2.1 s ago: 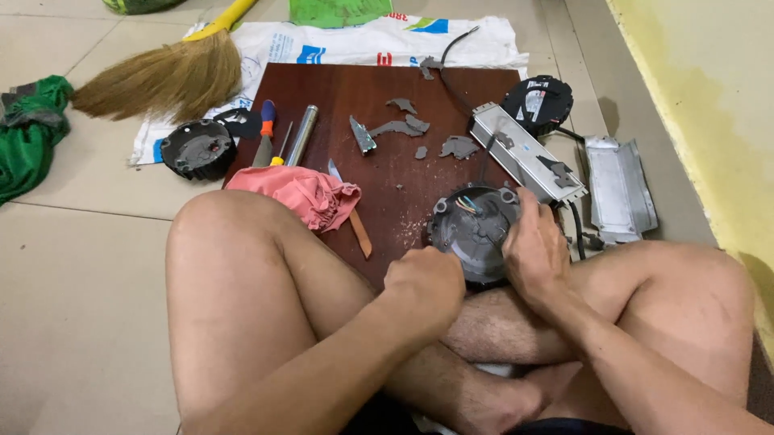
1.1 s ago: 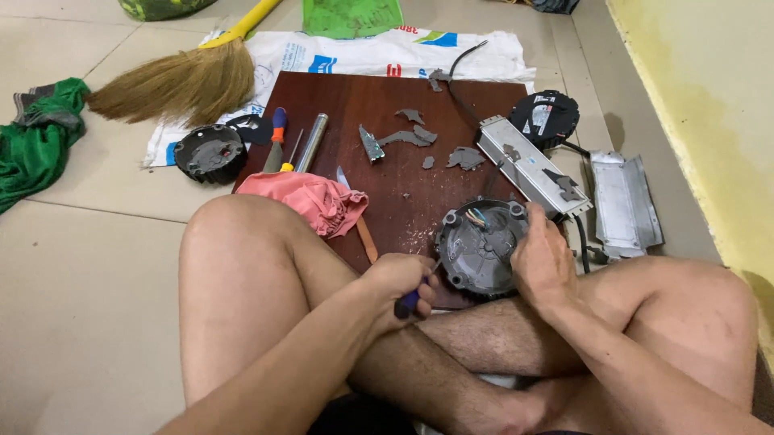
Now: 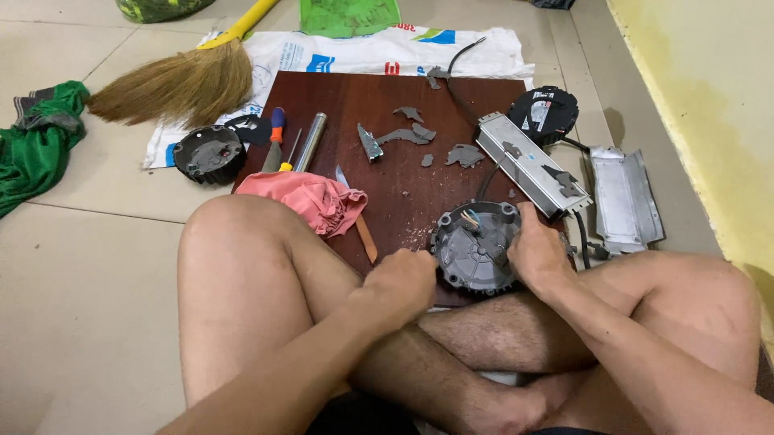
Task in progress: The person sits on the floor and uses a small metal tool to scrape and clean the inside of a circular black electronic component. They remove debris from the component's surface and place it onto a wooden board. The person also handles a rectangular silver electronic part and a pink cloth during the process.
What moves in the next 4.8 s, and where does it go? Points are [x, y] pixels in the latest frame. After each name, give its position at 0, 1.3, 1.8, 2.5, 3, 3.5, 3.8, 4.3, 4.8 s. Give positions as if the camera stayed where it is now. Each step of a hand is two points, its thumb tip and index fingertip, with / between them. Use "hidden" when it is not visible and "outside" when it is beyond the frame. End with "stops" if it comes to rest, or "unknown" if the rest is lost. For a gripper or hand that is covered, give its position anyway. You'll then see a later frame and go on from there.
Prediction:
screwdriver with dark blue handle: [428, 251] [428, 248] [440, 265] [434, 257] [439, 261] hidden hidden hidden hidden
left hand: [417, 281]/[421, 280] [415, 280]/[420, 278] [428, 285]/[434, 282] [422, 283]/[428, 279] [423, 286]/[437, 282] [418, 292]/[430, 279] [417, 283]/[424, 278] [396, 256]/[397, 260] [415, 267]/[420, 273]

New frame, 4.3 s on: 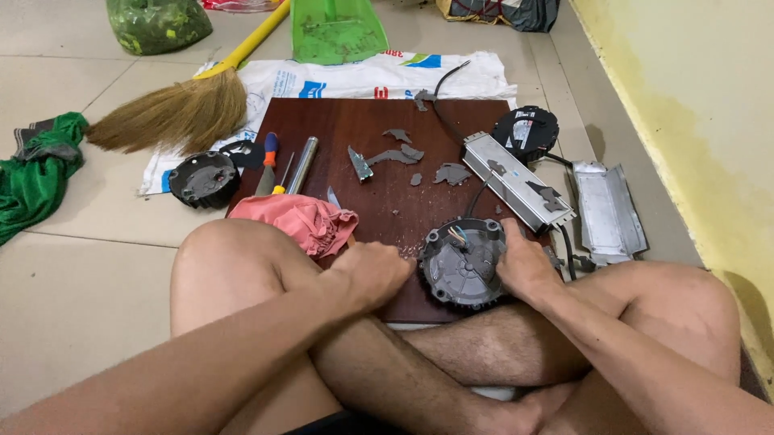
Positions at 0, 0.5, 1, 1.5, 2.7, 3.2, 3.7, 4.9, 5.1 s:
screwdriver with dark blue handle: hidden hidden [421, 262] [419, 273] hidden hidden hidden [445, 349] [422, 326]
left hand: [386, 274]/[388, 278] [406, 284]/[411, 290] [406, 284]/[407, 284] [404, 283]/[411, 290] [424, 309]/[428, 318] [397, 283]/[402, 296] [429, 309]/[427, 307] [453, 337]/[478, 323] [422, 321]/[444, 303]
right hand: [503, 262]/[495, 228] [502, 258]/[495, 227] [504, 259]/[494, 222] [502, 258]/[494, 227] [510, 258]/[500, 222] [511, 257]/[503, 217] [515, 254]/[504, 216] [508, 253]/[510, 215] [509, 249]/[512, 214]

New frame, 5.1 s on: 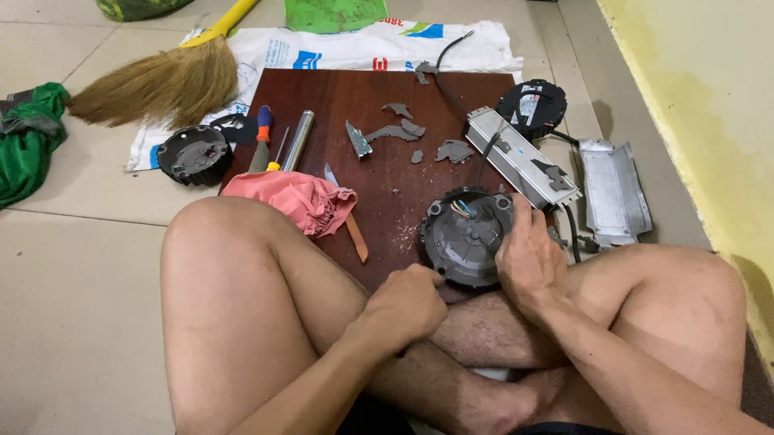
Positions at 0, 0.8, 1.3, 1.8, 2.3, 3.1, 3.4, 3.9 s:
round black housing with coloured wires: [467, 237] [466, 244] [483, 230] [490, 230] [474, 223] [460, 246] [456, 241] [461, 246]
screwdriver with dark blue handle: [423, 308] [433, 258] [423, 272] [433, 261] [438, 252] [424, 238] [420, 241] [413, 246]
left hand: [424, 303]/[445, 285] [426, 291]/[430, 276] [424, 279]/[429, 268] [432, 267]/[439, 256] [412, 268]/[419, 274] [408, 243]/[412, 248] [389, 232]/[392, 236] [397, 248]/[404, 261]
right hand: [514, 231]/[518, 194] [499, 248]/[519, 217] [510, 234]/[530, 212] [503, 277]/[515, 259] [485, 262]/[505, 227] [495, 237]/[509, 217] [487, 247]/[494, 221] [489, 242]/[495, 209]

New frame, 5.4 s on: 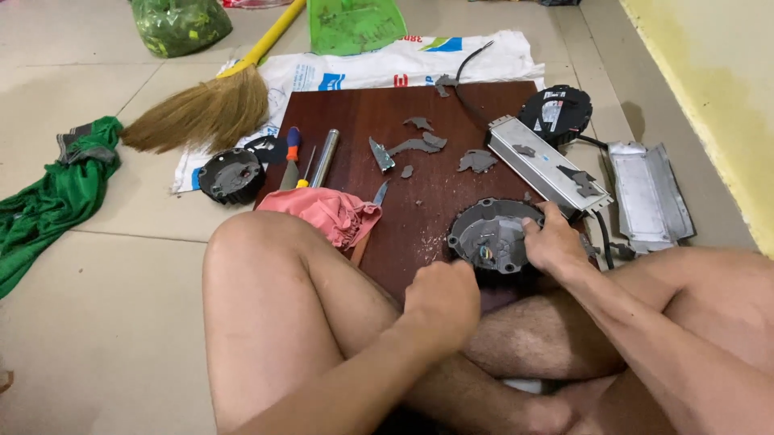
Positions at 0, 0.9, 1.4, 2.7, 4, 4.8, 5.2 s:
screwdriver with dark blue handle: hidden [481, 263] hidden [436, 253] [433, 254] [444, 245] [448, 240]
left hand: [458, 295]/[459, 284] [478, 298]/[479, 265] [443, 253]/[443, 253] [433, 257]/[440, 251] [422, 258]/[435, 261] [439, 256]/[448, 252] [451, 251]/[440, 251]
right hand: [526, 221]/[536, 208] [536, 228]/[539, 218] [528, 230]/[528, 211] [525, 220]/[534, 208] [481, 268]/[479, 249] [491, 252]/[487, 254] [493, 244]/[485, 244]

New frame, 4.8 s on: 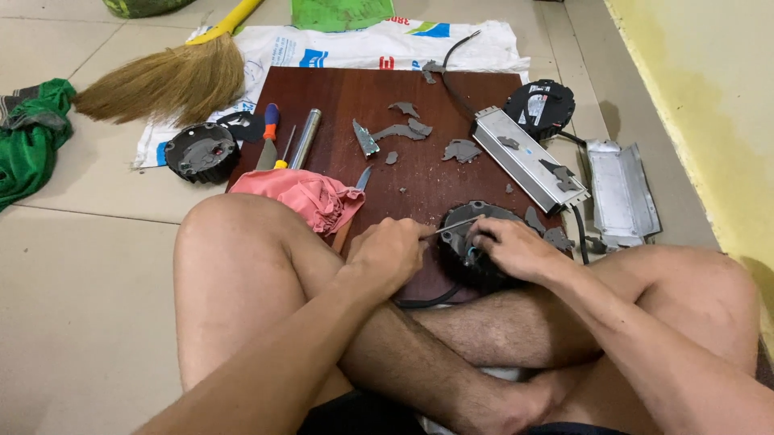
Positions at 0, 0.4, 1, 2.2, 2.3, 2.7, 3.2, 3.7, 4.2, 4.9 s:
grey rubbery scrap: hidden hidden [503, 215] [455, 116] [438, 113] [446, 126] stops
left hand: [426, 245]/[434, 241] [437, 240]/[426, 240] [418, 249]/[425, 253] [423, 255]/[433, 249] [416, 258]/[431, 248] [425, 247]/[423, 241] [422, 260]/[415, 251] [436, 252]/[424, 248] [422, 260]/[425, 259] [414, 253]/[429, 245]
right hand: [476, 242]/[472, 244] [479, 234]/[470, 235] [498, 220]/[490, 215] [498, 92]/[498, 98] [501, 105]/[499, 104] [513, 255]/[531, 223] [507, 248]/[510, 210] [513, 241]/[512, 201] [521, 236]/[521, 198] [481, 243]/[470, 214]

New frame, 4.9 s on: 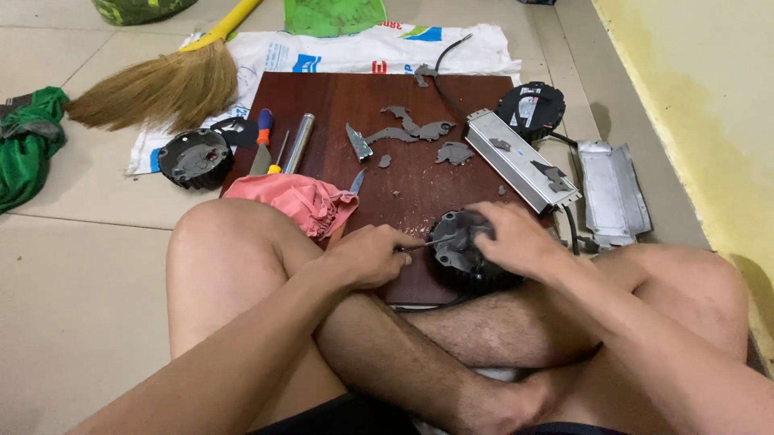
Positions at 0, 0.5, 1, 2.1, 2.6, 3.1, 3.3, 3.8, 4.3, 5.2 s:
screwdriver with dark blue handle: [414, 247] [415, 239] [415, 248] [427, 269] [428, 268] [439, 281] [440, 279] [448, 266] [425, 249] [419, 265]
small grey rubbery scrap: hidden [468, 221] [445, 153] [437, 145] stops
left hand: [407, 256]/[423, 249] [406, 249]/[421, 243] [406, 257]/[418, 250] [416, 280]/[405, 274] [423, 280]/[410, 275] [414, 313]/[426, 307] [431, 300]/[439, 299] [433, 295]/[446, 286] [414, 259]/[423, 258] [404, 270]/[416, 270]
right hand: [475, 246]/[464, 217] [468, 234]/[474, 228] [491, 140]/[507, 148] [492, 236]/[493, 222] [491, 235]/[490, 222] [505, 229]/[500, 228] [512, 235]/[507, 232] [511, 230]/[510, 232] [456, 255]/[460, 253] [483, 235]/[484, 218]

